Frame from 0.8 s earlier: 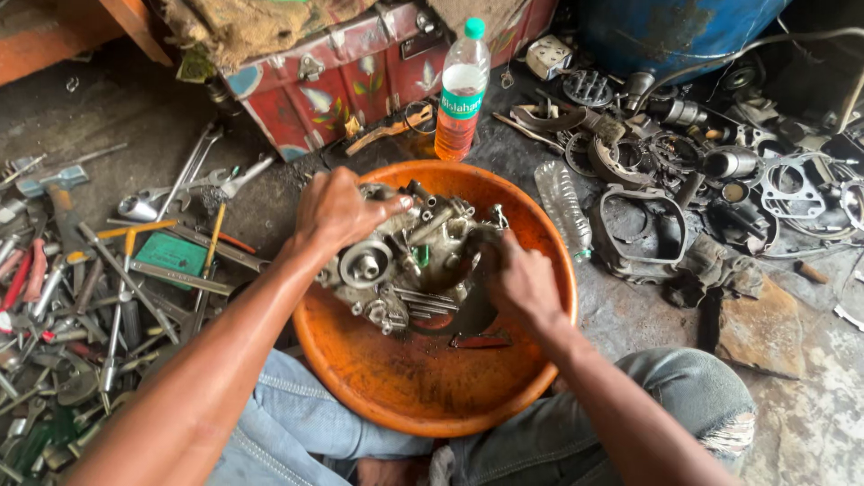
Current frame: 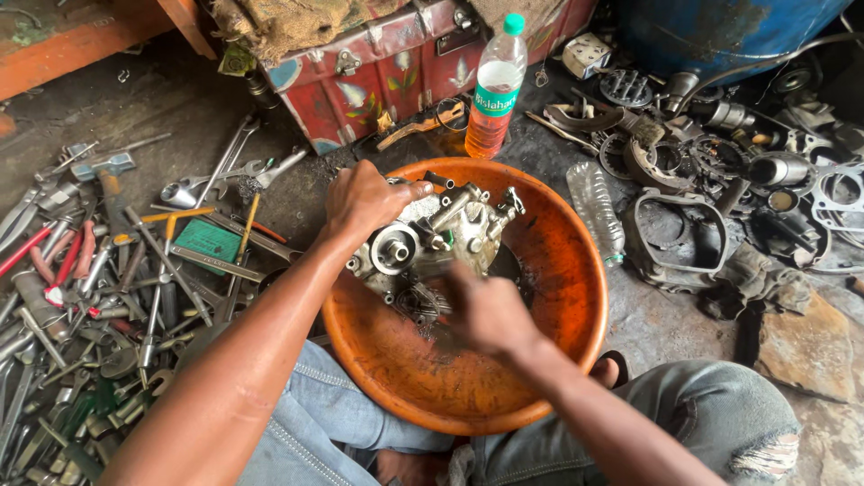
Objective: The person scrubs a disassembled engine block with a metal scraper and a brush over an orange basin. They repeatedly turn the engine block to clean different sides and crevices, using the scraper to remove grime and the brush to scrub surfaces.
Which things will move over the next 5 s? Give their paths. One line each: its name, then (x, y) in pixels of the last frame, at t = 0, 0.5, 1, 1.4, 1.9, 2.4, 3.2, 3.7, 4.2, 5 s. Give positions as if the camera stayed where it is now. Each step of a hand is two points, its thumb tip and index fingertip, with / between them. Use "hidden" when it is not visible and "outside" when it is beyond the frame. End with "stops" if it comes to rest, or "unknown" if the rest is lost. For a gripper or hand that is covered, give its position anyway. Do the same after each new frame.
silver engine casing: (429, 240) (441, 244) (460, 257) (444, 328) (440, 300) (421, 298) (422, 304) (441, 317) stops
dark-bristled scrubbing brush: (432, 301) (436, 313) (509, 298) (528, 330) (502, 305) (500, 275) (473, 254) (435, 211) (515, 254) (396, 268)
left hand: (428, 189)/(379, 196) (440, 200)/(391, 207) (435, 235)/(404, 221) (416, 222)/(407, 209) (457, 254)/(430, 231) (420, 261)/(418, 210) (396, 267)/(409, 242) (417, 274)/(423, 263) (422, 265)/(414, 243) (401, 246)/(404, 259)
right hand: (443, 310)/(443, 264) (441, 307)/(441, 282) (513, 308)/(521, 306) (532, 292)/(540, 291) (519, 291)/(515, 280) (517, 302)/(513, 274) (479, 269)/(478, 257) (440, 215)/(431, 212) (517, 255)/(516, 250) (387, 264)/(390, 256)

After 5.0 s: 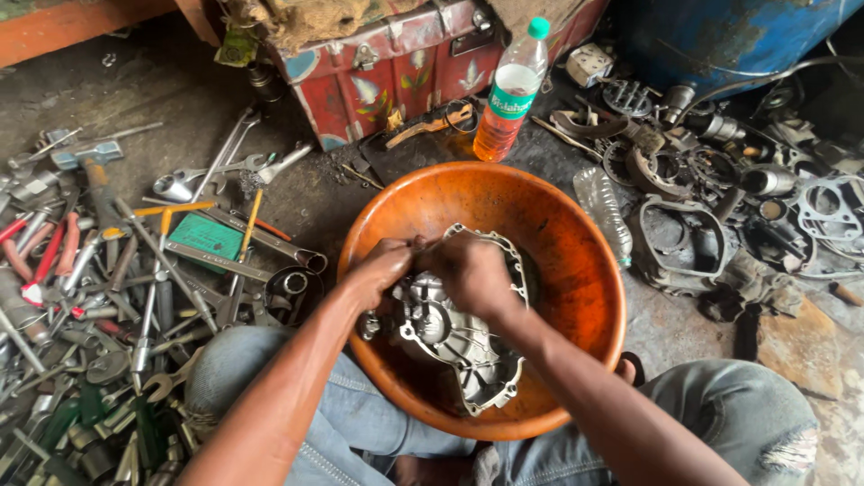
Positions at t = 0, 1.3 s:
right hand: (421, 270)/(422, 262) (432, 288)/(403, 275)

